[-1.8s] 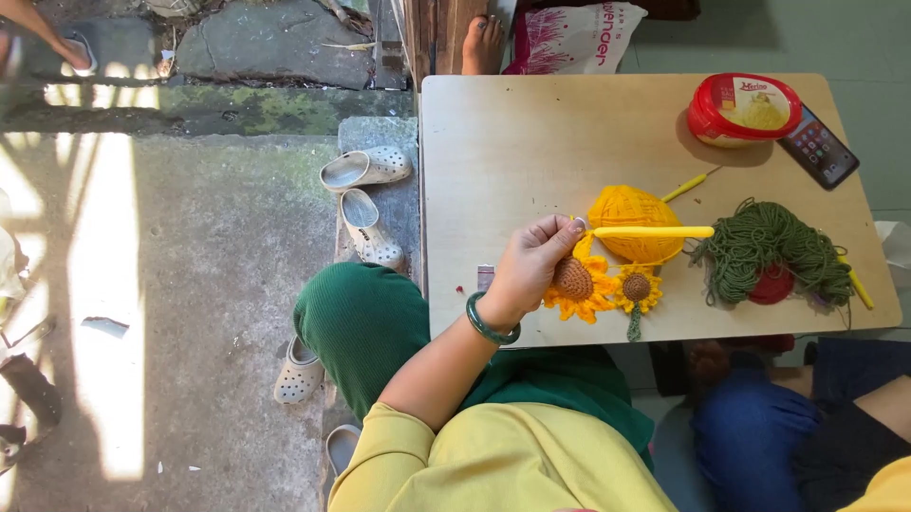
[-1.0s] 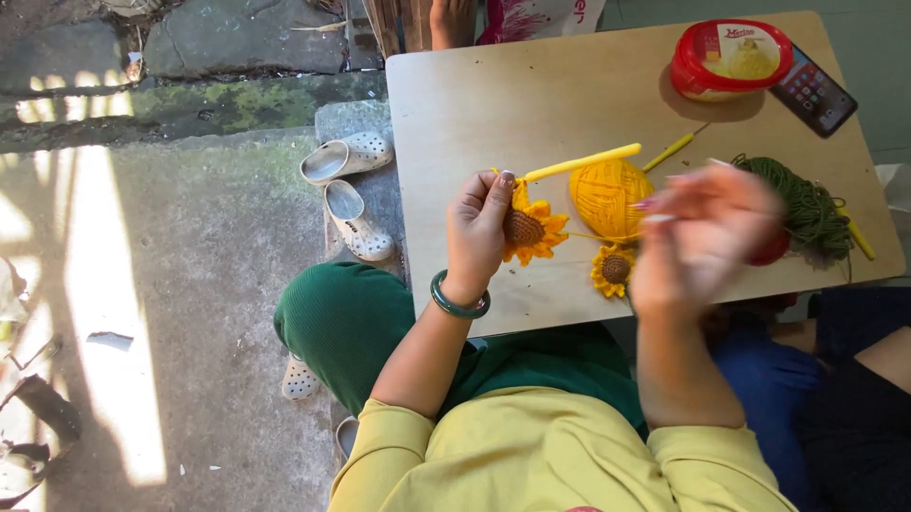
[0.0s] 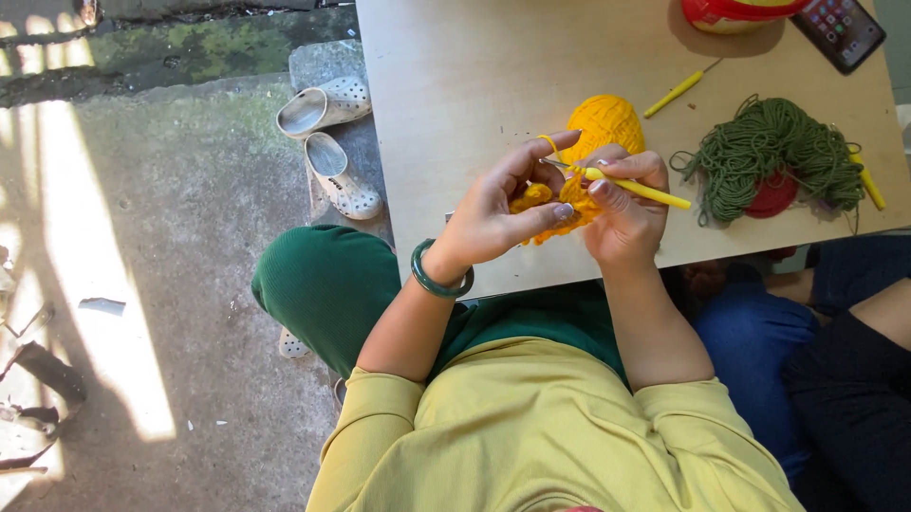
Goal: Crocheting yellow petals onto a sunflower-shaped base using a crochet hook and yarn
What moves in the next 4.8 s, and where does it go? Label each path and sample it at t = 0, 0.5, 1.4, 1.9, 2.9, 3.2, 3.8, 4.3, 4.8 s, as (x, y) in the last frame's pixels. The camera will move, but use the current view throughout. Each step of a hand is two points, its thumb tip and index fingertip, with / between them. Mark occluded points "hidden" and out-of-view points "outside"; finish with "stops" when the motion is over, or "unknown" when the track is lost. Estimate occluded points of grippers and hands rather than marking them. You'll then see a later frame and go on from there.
large crocheted sunflower: (557, 209) (551, 216) (571, 209) (577, 231) (549, 208) (555, 204) (558, 192) (566, 199) (582, 212)
yellow crochet hook: (626, 185) (620, 194) (665, 178) (661, 168) (663, 215) (653, 244) (630, 258) (638, 264) (678, 281)
left hand: (567, 207)/(568, 140) (568, 213)/(568, 144) (560, 200)/(572, 167) (571, 223)/(590, 163) (524, 197)/(555, 139) (528, 193)/(561, 140) (538, 188)/(557, 136) (552, 198)/(564, 147) (569, 218)/(578, 176)
right hand: (596, 180)/(608, 176) (583, 183)/(595, 179) (643, 183)/(647, 179) (638, 173)/(638, 172) (602, 218)/(609, 210) (592, 230)/(604, 226) (582, 225)/(586, 221) (592, 229)/(599, 225) (618, 275)/(630, 263)

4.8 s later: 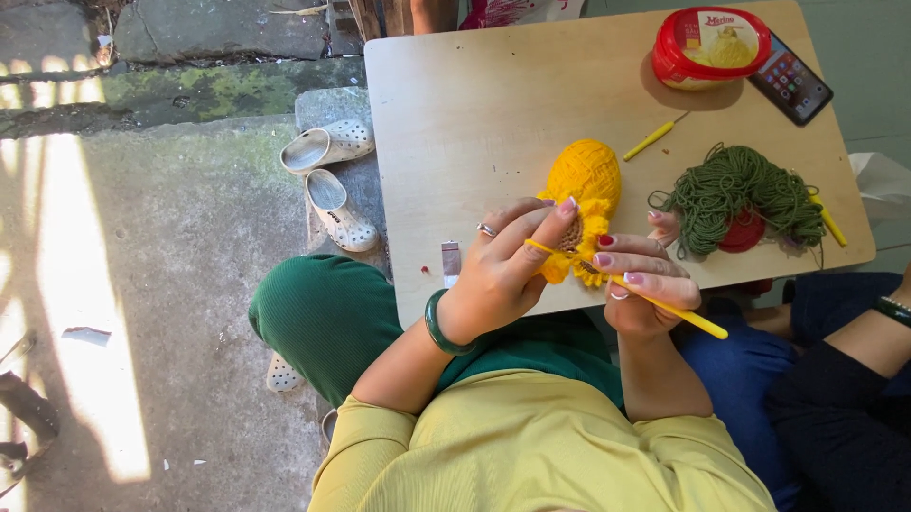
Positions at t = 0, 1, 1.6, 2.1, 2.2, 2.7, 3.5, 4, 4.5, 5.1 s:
large crocheted sunflower: (572, 239) (557, 242) (573, 261) (583, 269) (581, 284) (563, 267) (560, 261) (584, 262) (565, 279) (549, 255)
yellow crochet hook: (660, 302) (619, 314) (611, 338) (670, 305) (679, 307) (638, 320) (620, 327) (617, 320) (640, 322) (656, 314)
left hand: (560, 245)/(568, 205) (557, 248)/(548, 210) (570, 279)/(561, 237) (554, 280)/(559, 187) (530, 271)/(548, 236) (544, 272)/(561, 229) (557, 291)/(553, 221) (582, 275)/(569, 215) (571, 290)/(567, 216) (539, 260)/(554, 222)
right hand: (606, 297)/(617, 286) (583, 290)/(601, 294) (573, 311)/(594, 316) (609, 293)/(618, 279) (618, 304)/(622, 289) (593, 305)/(594, 294) (580, 288)/(570, 300) (583, 288)/(594, 297) (592, 301)/(612, 304) (607, 306)/(610, 288)

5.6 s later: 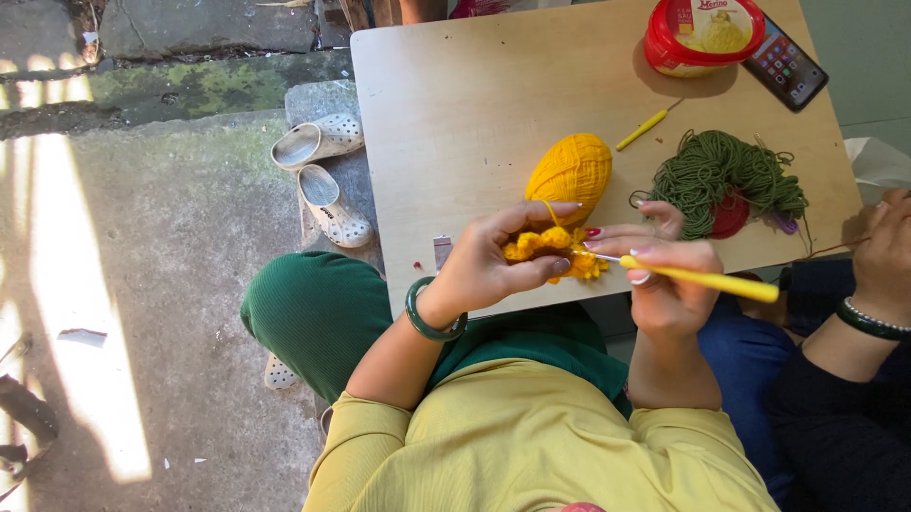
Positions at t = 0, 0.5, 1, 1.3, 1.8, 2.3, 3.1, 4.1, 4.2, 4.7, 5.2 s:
large crocheted sunflower: (549, 249) (558, 261) (560, 257) (571, 255) (565, 254) (561, 256) (547, 266) (552, 272) (550, 269) (556, 255) (554, 258)
yellow crochet hook: (685, 276) (667, 273) (673, 266) (659, 254) (629, 297) (648, 261) (648, 260) (634, 279) (639, 281) (618, 301) (658, 269)
left hand: (563, 260)/(569, 212) (573, 256)/(575, 224) (573, 274)/(581, 231) (580, 268)/(592, 221) (583, 263)/(579, 213) (566, 253)/(566, 218) (548, 267)/(564, 249) (564, 262)/(580, 223) (564, 265)/(579, 225) (589, 267)/(588, 239) (568, 270)/(569, 247)
right hand: (635, 280)/(631, 260) (627, 276)/(627, 257) (639, 273)/(636, 261) (635, 263)/(630, 252) (604, 275)/(604, 281) (628, 266)/(618, 252) (624, 273)/(627, 264) (601, 274)/(597, 268) (604, 279)/(597, 273) (586, 275)/(588, 278) (626, 274)/(625, 265)

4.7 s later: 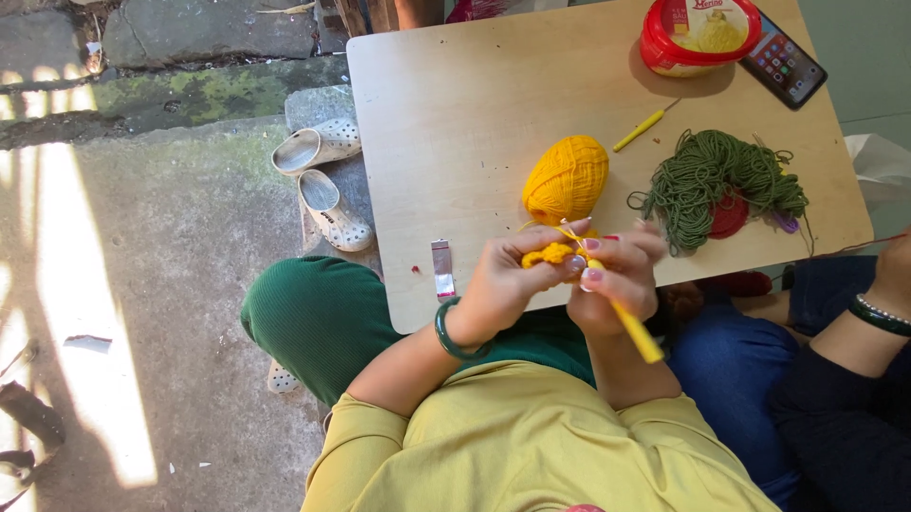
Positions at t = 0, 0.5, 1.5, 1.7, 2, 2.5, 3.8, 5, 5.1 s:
large crocheted sunflower: (554, 257) (552, 261) (539, 296) (535, 304) (546, 295) (552, 280) (550, 266) stops
yellow crochet hook: (616, 303) (657, 270) (669, 296) (668, 302) (681, 279) (646, 280) (656, 273) (650, 225) (652, 224)
left hand: (587, 269)/(585, 240) (566, 273)/(567, 249) (550, 294)/(584, 251) (547, 299)/(586, 262) (552, 299)/(581, 264) (567, 276)/(578, 242) (571, 263)/(570, 235) (571, 254)/(579, 218) (564, 248)/(575, 216)
right hand: (584, 277)/(586, 280) (624, 275)/(624, 266) (634, 310)/(619, 305) (626, 313)/(614, 312) (643, 299)/(630, 290) (609, 281)/(609, 269) (623, 279)/(621, 267) (634, 228)/(622, 225) (635, 227)/(623, 225)

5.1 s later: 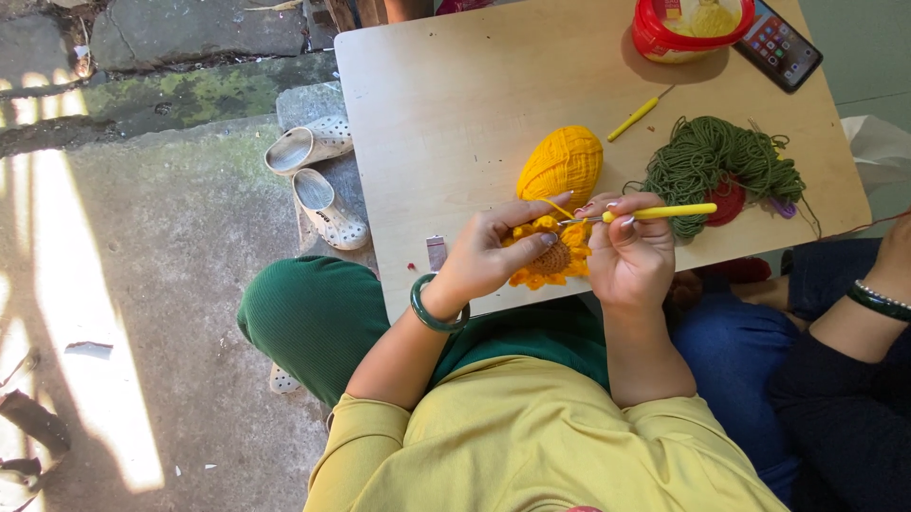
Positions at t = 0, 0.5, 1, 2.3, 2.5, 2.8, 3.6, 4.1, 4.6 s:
large crocheted sunflower: (549, 255) (566, 250) (555, 257) (527, 249) (526, 248) (527, 248) (557, 246) (554, 253) (547, 255)
yellow crochet hook: (646, 213) (625, 272) (628, 225) (645, 251) (650, 259) (644, 284) (603, 342) (598, 359) (589, 357)
left hand: (557, 240)/(567, 207) (577, 244)/(577, 210) (550, 252)/(559, 193) (512, 240)/(520, 204) (513, 240)/(521, 205) (513, 243)/(521, 211) (535, 256)/(538, 227) (545, 282)/(550, 278) (548, 295)/(542, 291)
right hand: (629, 217)/(617, 215) (601, 242)/(591, 240) (603, 224)/(597, 220) (602, 269)/(594, 263) (599, 272)/(593, 266) (588, 289)/(588, 278) (585, 318)/(558, 318) (570, 328)/(555, 336) (560, 319)/(554, 332)

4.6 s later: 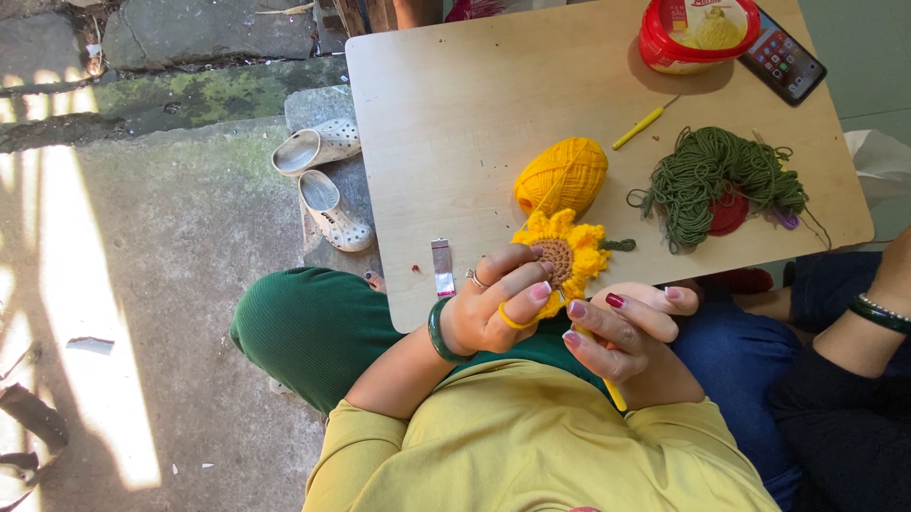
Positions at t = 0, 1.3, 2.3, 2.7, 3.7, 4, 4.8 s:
large crocheted sunflower: (558, 259) (578, 280) (592, 284) (550, 283) (544, 268) (546, 264) (551, 260)
yellow crochet hook: (598, 361) (604, 343) (615, 347) (643, 332) (658, 292) (656, 286) (661, 268)
left hand: (557, 299)/(553, 295) (565, 298)/(548, 211) (574, 320)/(565, 211) (541, 291)/(537, 196) (521, 262)/(536, 196) (523, 259)/(537, 195) (570, 267)/(568, 201)
right hand: (569, 323)/(563, 336) (572, 314)/(572, 316) (588, 321)/(588, 330) (596, 329)/(591, 318) (601, 294)/(600, 284) (604, 285)/(600, 273) (627, 261)/(620, 256)

